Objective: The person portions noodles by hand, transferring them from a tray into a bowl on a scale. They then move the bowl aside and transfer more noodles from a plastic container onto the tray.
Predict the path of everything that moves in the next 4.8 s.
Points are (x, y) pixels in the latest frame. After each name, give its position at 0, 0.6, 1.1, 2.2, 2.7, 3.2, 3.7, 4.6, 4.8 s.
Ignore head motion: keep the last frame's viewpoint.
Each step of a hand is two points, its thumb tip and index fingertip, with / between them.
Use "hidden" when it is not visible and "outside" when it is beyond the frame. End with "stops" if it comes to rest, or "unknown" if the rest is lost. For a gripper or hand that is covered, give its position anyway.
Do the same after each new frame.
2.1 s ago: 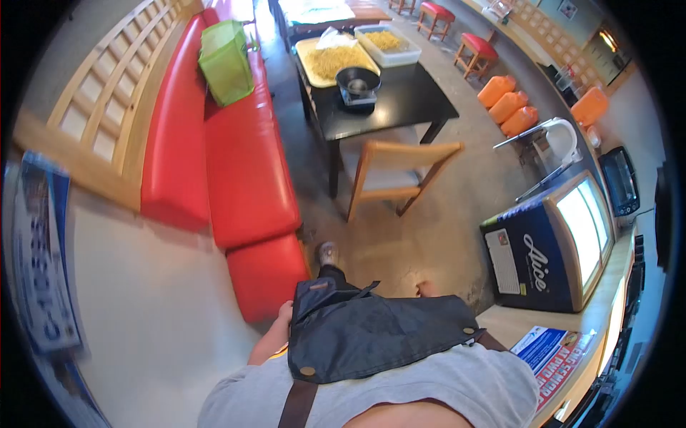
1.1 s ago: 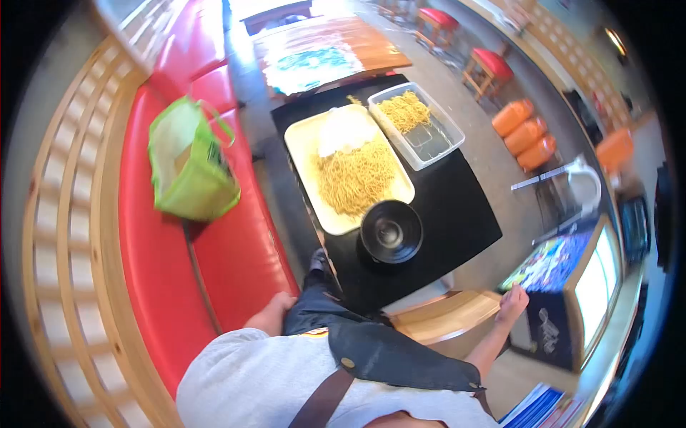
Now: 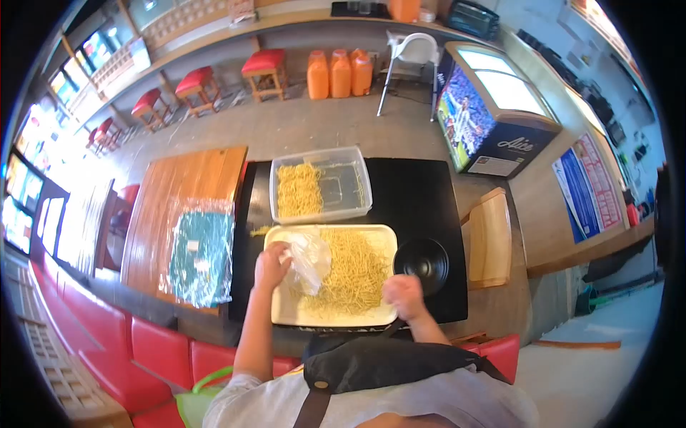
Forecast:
clear plastic bag: (307, 259) (355, 261) (386, 303) (359, 299) (387, 307) (384, 300) (381, 294) (522, 200) hidden
portion of yellow noodles: hidden hidden hidden hidden (319, 273) (333, 277) (344, 279) (361, 218) (350, 212)
left hand: (293, 259)/(292, 247) (361, 298)/(386, 277) (386, 342)/(405, 340) (242, 275)/(241, 271) (246, 275)/(245, 270) unknown
right hand: (387, 281)/(392, 296) (369, 245)/(357, 241) (380, 292)/(375, 271) (330, 277)/(332, 277) (330, 281)/(316, 251) unknown

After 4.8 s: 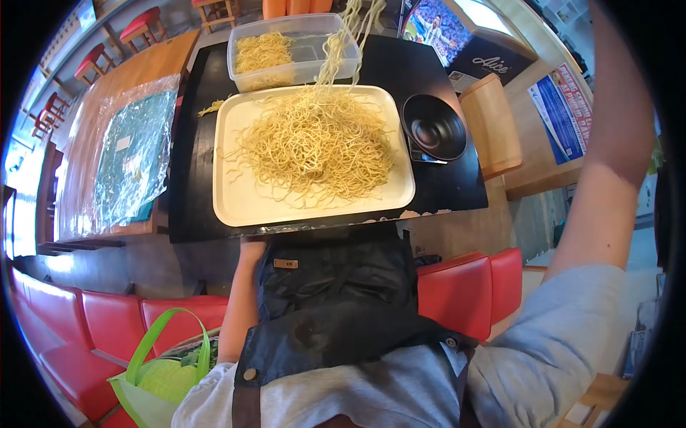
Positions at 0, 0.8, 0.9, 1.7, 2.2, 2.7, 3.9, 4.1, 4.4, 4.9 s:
clear plastic bag: hidden hidden hidden (586, 80) (474, 140) (520, 156) (515, 120) (539, 101) (564, 54) (477, 111)
portion of yellow noodles: (348, 32) (339, 39) (364, 24) (491, 58) (429, 132) (432, 134) (434, 127) (436, 128) (430, 129) (430, 129)
left hand: (271, 227)/(267, 216) (249, 228)/(252, 232) (217, 196)/(220, 197) (188, 179)/(192, 176) stops

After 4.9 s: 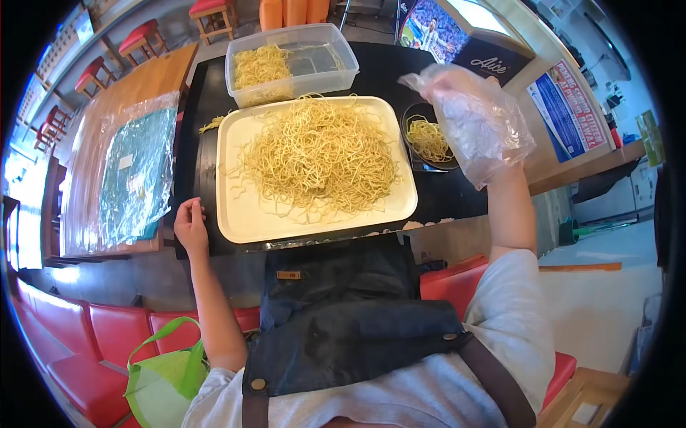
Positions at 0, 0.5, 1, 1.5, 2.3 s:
clear plastic bag: (476, 122) (475, 151) (510, 139) (547, 97) (563, 76)
right hand: (443, 97)/(443, 89) (451, 125)/(452, 119) (505, 88)/(495, 84) (554, 39)/outside outside

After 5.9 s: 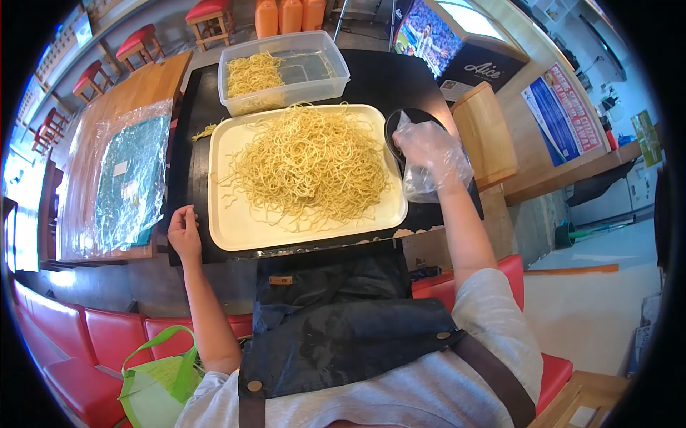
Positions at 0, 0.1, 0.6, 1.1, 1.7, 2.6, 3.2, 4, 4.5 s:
clear plastic bag: (431, 156) (426, 159) (424, 162) (348, 54) (304, 78) (337, 141) (441, 25) outside (518, 23)
portion of yellow noodles: hidden hidden hidden (313, 49) (272, 82) (288, 94) stops
portion of yellow noodles: hidden hidden hidden hidden hidden hidden (320, 62) (357, 44) (388, 28)
right hand: (404, 136)/(410, 133) (402, 141)/(408, 136) (400, 140)/(403, 138) (318, 47)/(313, 42) (281, 78)/(283, 76) (313, 131)/(304, 119) outside unknown

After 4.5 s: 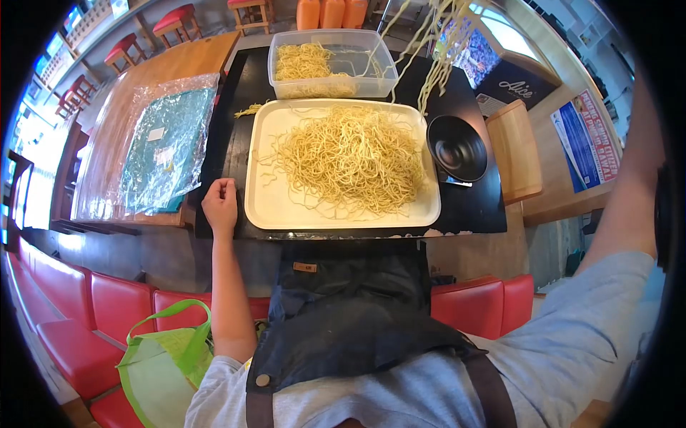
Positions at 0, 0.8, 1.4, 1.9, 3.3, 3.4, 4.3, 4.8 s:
clear plastic bag: (560, 51) (501, 132) (464, 157) (465, 152) (474, 96) (480, 132) (558, 90) (474, 154)
portion of yellow noodles: (442, 37) (454, 144) hidden hidden (456, 153) stops

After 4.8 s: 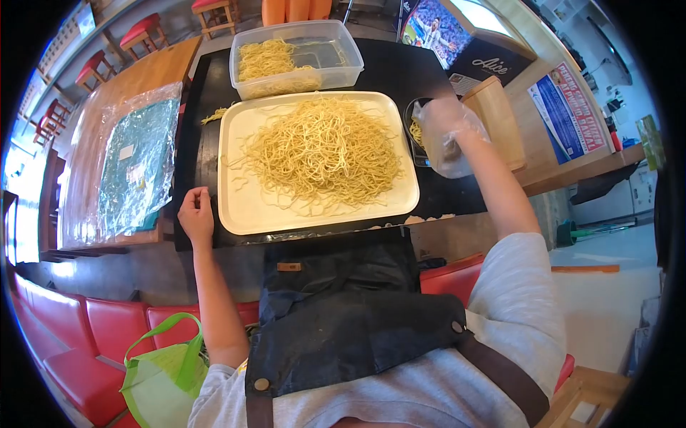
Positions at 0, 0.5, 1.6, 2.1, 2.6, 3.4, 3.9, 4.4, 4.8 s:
clear plastic bag: (450, 135) (475, 112) (563, 67) (527, 76) (477, 92) (541, 99) (541, 84) (459, 126) (444, 151)
right hand: (428, 115)/(435, 117) (448, 96)/(446, 92) outside (476, 55)/(474, 51) (446, 91)/(450, 95) (523, 45)/(523, 36) outside (429, 110)/(436, 108) (425, 137)/(422, 123)

